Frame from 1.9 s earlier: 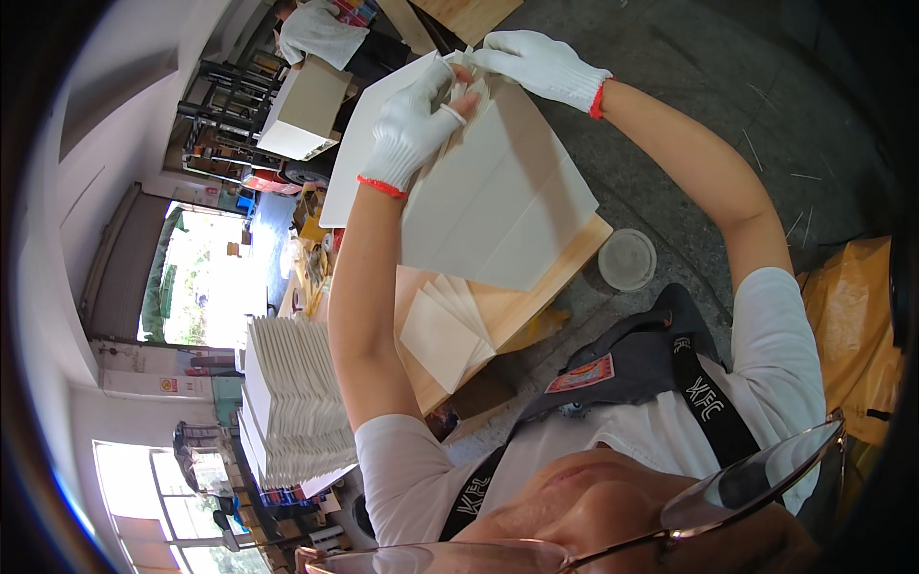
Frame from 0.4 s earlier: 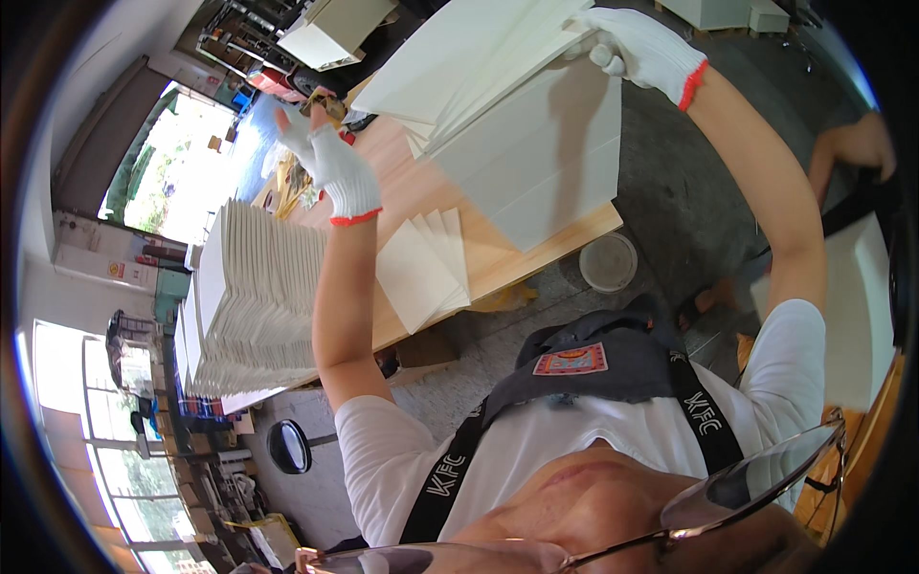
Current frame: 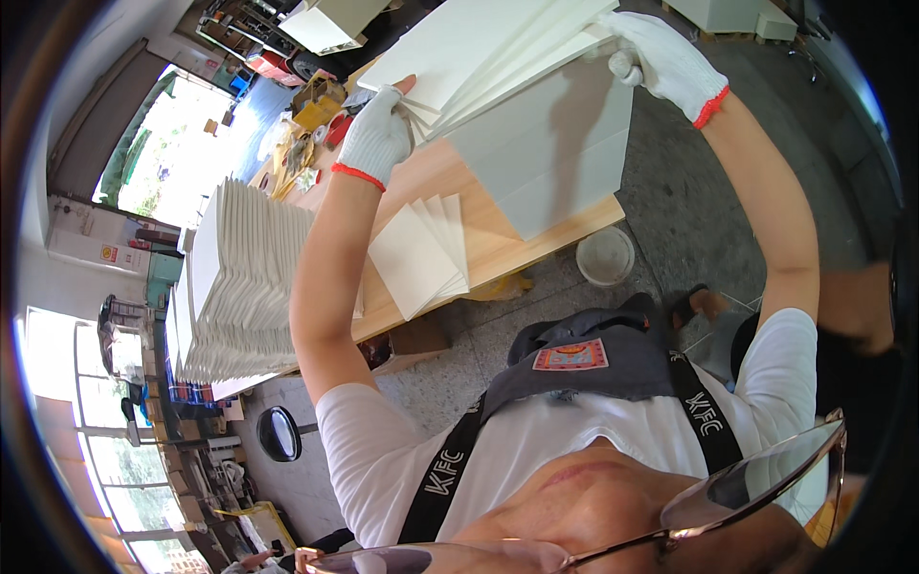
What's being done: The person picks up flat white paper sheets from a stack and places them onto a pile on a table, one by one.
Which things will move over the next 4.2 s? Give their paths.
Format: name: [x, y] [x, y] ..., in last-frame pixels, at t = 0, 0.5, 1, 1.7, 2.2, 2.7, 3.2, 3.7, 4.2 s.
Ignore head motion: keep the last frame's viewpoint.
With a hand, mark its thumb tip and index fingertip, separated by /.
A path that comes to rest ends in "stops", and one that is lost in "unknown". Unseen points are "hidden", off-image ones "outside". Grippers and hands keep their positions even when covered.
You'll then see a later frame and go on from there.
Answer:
fanned bunch of white paper sheets: [474, 55] [391, 98] [337, 228] [408, 255] [417, 257] stops
left hand: [400, 86]/[411, 78] [348, 126]/[352, 110] [368, 289]/[356, 272] [427, 288]/[422, 286] [395, 300]/[391, 284] [516, 14]/[525, 7] [540, 37]/[552, 24] [567, 50]/[557, 15] [564, 42]/[564, 14]
right hand: [597, 18]/[588, 33] [560, 5]/[543, 13] [398, 272]/[396, 237] [437, 269]/[445, 268] [506, 292]/[510, 304] [629, 20]/[642, 28] outside/[588, 8] outside/[592, 10] outside/[593, 10]

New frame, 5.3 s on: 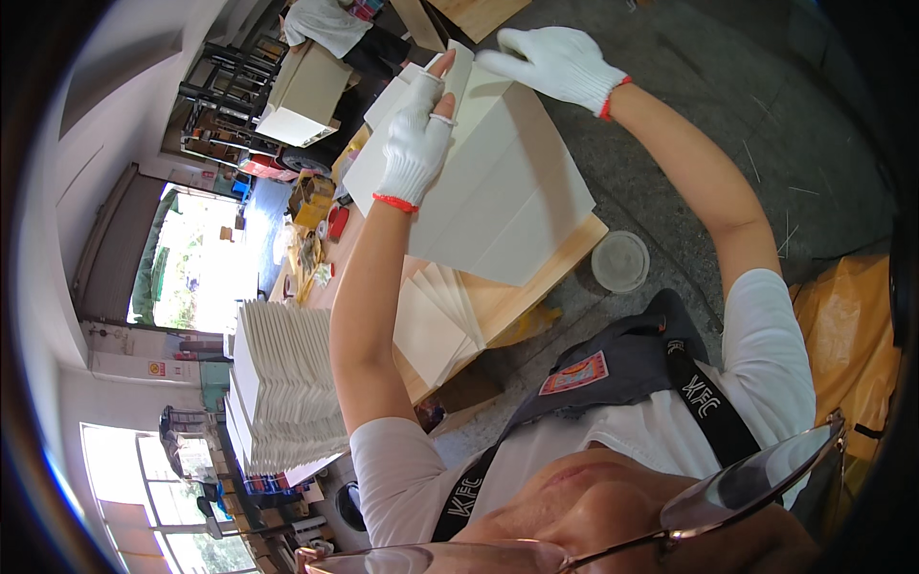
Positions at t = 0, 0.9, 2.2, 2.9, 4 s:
left hand: [452, 98]/[453, 69] [480, 110]/[469, 82] [455, 86]/[456, 67] [472, 100]/[468, 80] [461, 95]/[475, 80]
right hand: [491, 58]/[522, 60] [485, 50]/[488, 55] [477, 62]/[497, 58] [486, 53]/[499, 63] [496, 74]/[514, 63]

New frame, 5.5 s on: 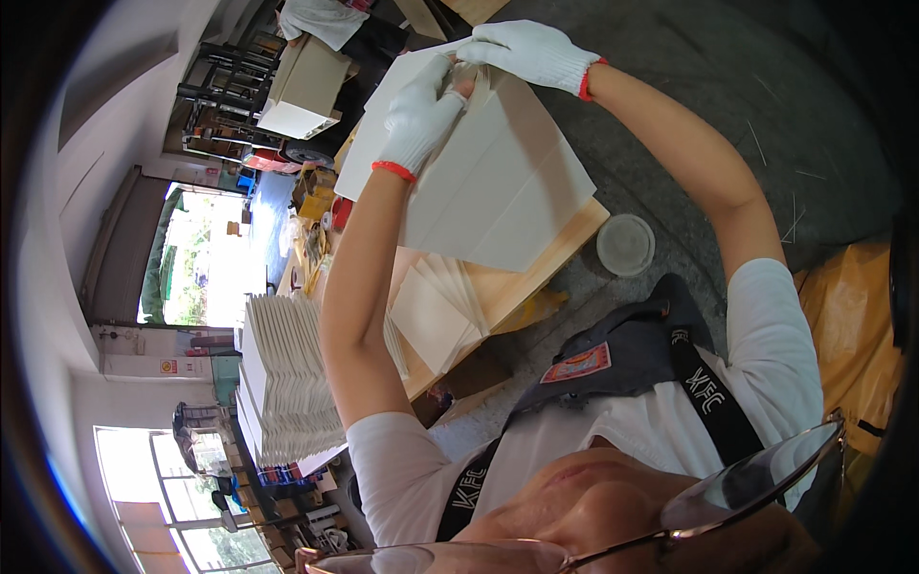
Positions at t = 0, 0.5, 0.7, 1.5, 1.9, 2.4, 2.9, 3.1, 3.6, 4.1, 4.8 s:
left hand: [465, 82]/[458, 62] [477, 93]/[463, 62] [468, 89]/[454, 56] [468, 88]/[447, 51] [449, 83]/[457, 73] [478, 95]/[464, 79] [455, 85]/[463, 70] [467, 84]/[465, 74] [481, 101]/[468, 81] [466, 83]/[452, 48] [466, 93]/[456, 58]
right hand: [468, 51]/[477, 52] [472, 51]/[490, 58] [472, 51]/[490, 58] [478, 50]/[491, 56] [473, 60]/[482, 54] [477, 52]/[493, 62] [485, 63]/[497, 54] [482, 49]/[498, 57] [480, 55]/[495, 59] [484, 62]/[503, 66] [491, 57]/[517, 63]

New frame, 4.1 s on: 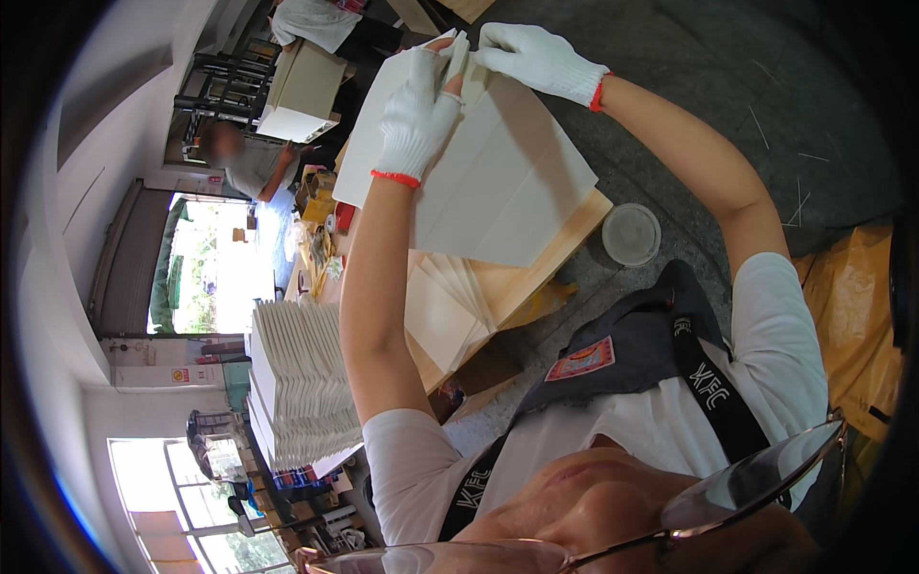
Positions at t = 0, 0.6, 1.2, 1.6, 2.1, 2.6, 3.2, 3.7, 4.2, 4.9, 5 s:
fanned bunch of white paper sheets: [368, 125] [365, 128] [365, 127] [366, 125] [365, 127] [366, 126] [406, 140] [404, 151] [340, 301] [437, 306] [436, 306]
left hand: [460, 78]/[444, 43] [461, 88]/[448, 53] [470, 91]/[459, 75] [472, 92]/[456, 72] [467, 88]/[457, 68] [468, 90]/[454, 57] [318, 201]/[287, 188] [351, 212]/[358, 194] [366, 349]/[354, 336] [468, 333]/[455, 340] [467, 332]/[455, 339]
right hand: [478, 55]/[498, 58] [485, 50]/[512, 55] [470, 45]/[481, 52] [472, 46]/[482, 50] [468, 48]/[484, 52] [466, 48]/[476, 60] [460, 76]/[463, 87] [464, 97]/[464, 101] [352, 304]/[338, 269] [456, 303]/[463, 302] [456, 302]/[463, 300]

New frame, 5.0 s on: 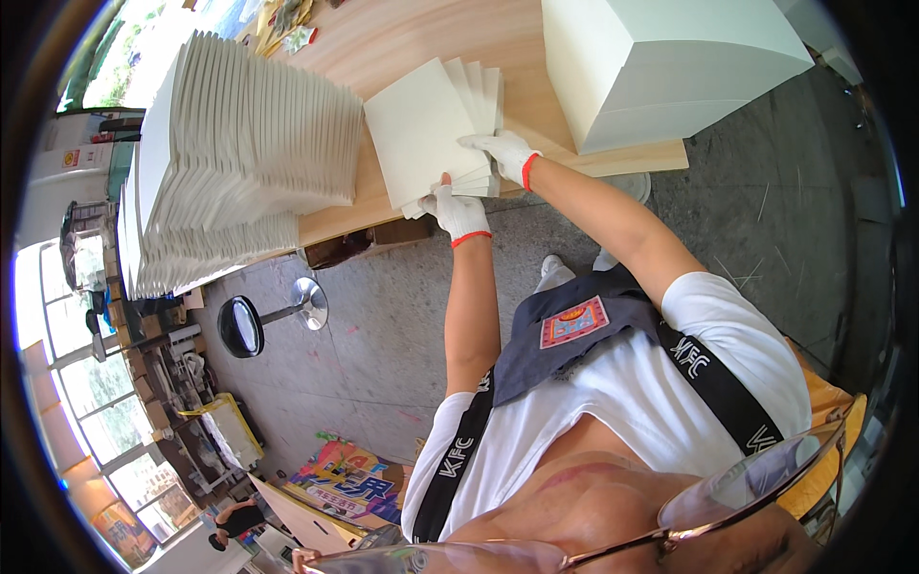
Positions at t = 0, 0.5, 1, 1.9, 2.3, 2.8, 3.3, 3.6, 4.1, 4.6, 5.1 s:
fanned bunch of white paper sheets: [429, 131] [462, 150] stops
left hand: [447, 179]/[422, 180] [450, 191]/[427, 163] outside [747, 17]/outside outside [751, 30]/outside [753, 9]/outside [752, 17]/[755, 4] [756, 23]/[768, 2] [750, 12]/outside outside
right hand: [463, 139]/[463, 141] [617, 199]/[605, 201] [775, 24]/[775, 39] [794, 6]/[767, 2] [789, 4]/outside [789, 7]/outside [778, 25]/[781, 33] [777, 5]/[764, 8] [787, 12]/[767, 8] [785, 13]/[771, 19] [777, 26]/[776, 31]

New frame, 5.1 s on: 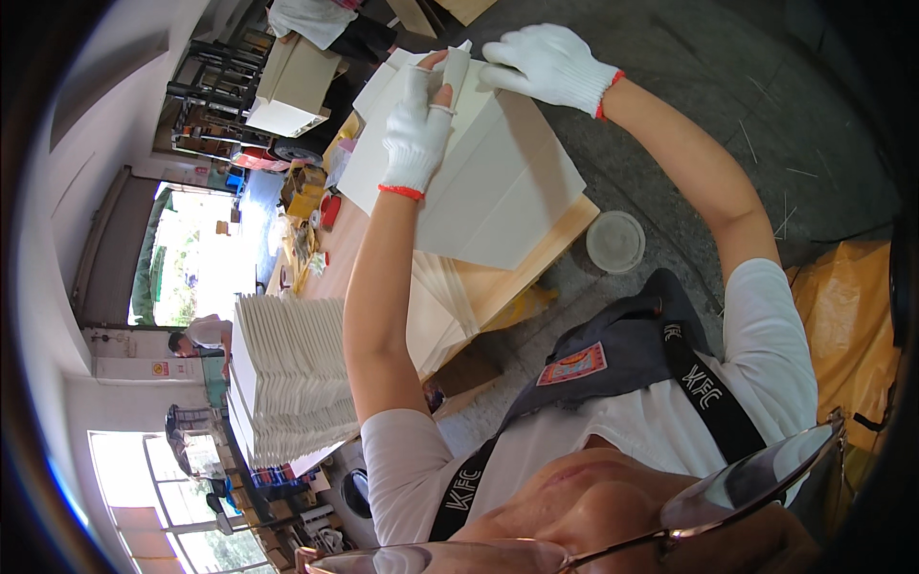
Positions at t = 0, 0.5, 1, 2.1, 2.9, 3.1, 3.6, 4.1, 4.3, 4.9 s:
left hand: [448, 88]/[444, 59] [470, 100]/[458, 76] [450, 93]/[452, 71] [477, 109]/[470, 74] [465, 101]/[459, 79] [471, 103]/[462, 78] [455, 97]/[454, 71] [474, 107]/[465, 84] [456, 93]/[462, 74] [476, 110]/[463, 87]
right hand: [482, 72]/[503, 62] [475, 53]/[477, 57] [476, 59]/[474, 58] [481, 63]/[484, 55] [468, 59]/[482, 66] [472, 58]/[482, 63] [479, 63]/[482, 64] [484, 66]/[479, 59] [496, 71]/[512, 74] [478, 60]/[490, 66]

